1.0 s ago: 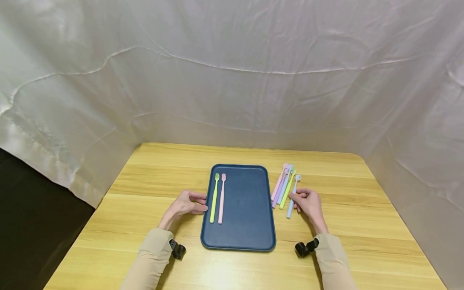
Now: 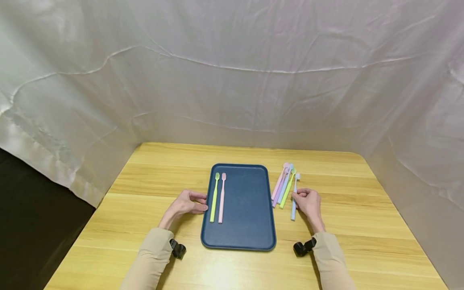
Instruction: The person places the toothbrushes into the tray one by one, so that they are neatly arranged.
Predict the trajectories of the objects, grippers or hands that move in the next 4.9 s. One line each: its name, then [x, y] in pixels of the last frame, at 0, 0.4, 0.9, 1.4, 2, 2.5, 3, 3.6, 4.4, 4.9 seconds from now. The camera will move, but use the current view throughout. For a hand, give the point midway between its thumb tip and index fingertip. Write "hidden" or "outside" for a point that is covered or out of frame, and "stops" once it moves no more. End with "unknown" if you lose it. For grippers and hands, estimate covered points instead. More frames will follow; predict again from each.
light blue toothbrush: [295, 197] [296, 197] [296, 196] [293, 193] [284, 190] [272, 191] [258, 193] [247, 193] [237, 196] [234, 197]
right hand: [296, 193] [296, 192] [297, 190] [293, 190] [283, 189] [272, 189] [258, 191] [246, 192] [237, 195] [232, 196]

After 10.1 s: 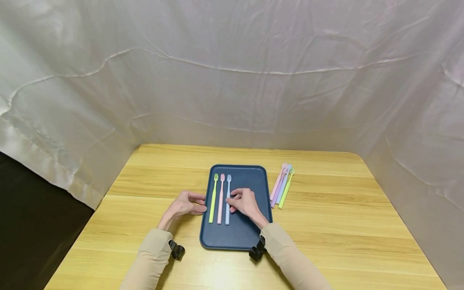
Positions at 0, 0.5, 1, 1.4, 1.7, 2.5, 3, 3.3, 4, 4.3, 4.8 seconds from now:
right hand: [229, 197] [229, 197] [245, 191] [273, 187] [291, 187] [290, 189] [289, 189] [291, 190] stops

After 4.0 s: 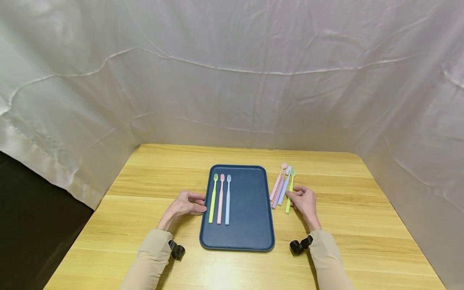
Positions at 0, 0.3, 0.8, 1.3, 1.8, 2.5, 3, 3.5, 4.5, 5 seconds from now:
lime green toothbrush: [290, 193] [290, 192] [290, 193] [291, 192] [292, 192] [291, 191] [287, 187] [279, 187] [262, 191] [254, 194]
right hand: [291, 190] [291, 191] [292, 192] [293, 191] [294, 191] [293, 188] [287, 187] [279, 186] [262, 189] [255, 192]

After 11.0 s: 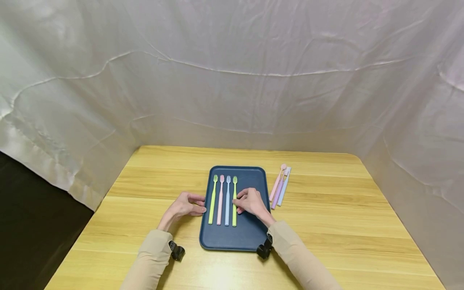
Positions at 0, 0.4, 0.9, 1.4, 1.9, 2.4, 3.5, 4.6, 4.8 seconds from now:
right hand: [235, 199] [235, 200] [236, 198] [259, 189] [286, 187] [287, 188] [288, 189] stops

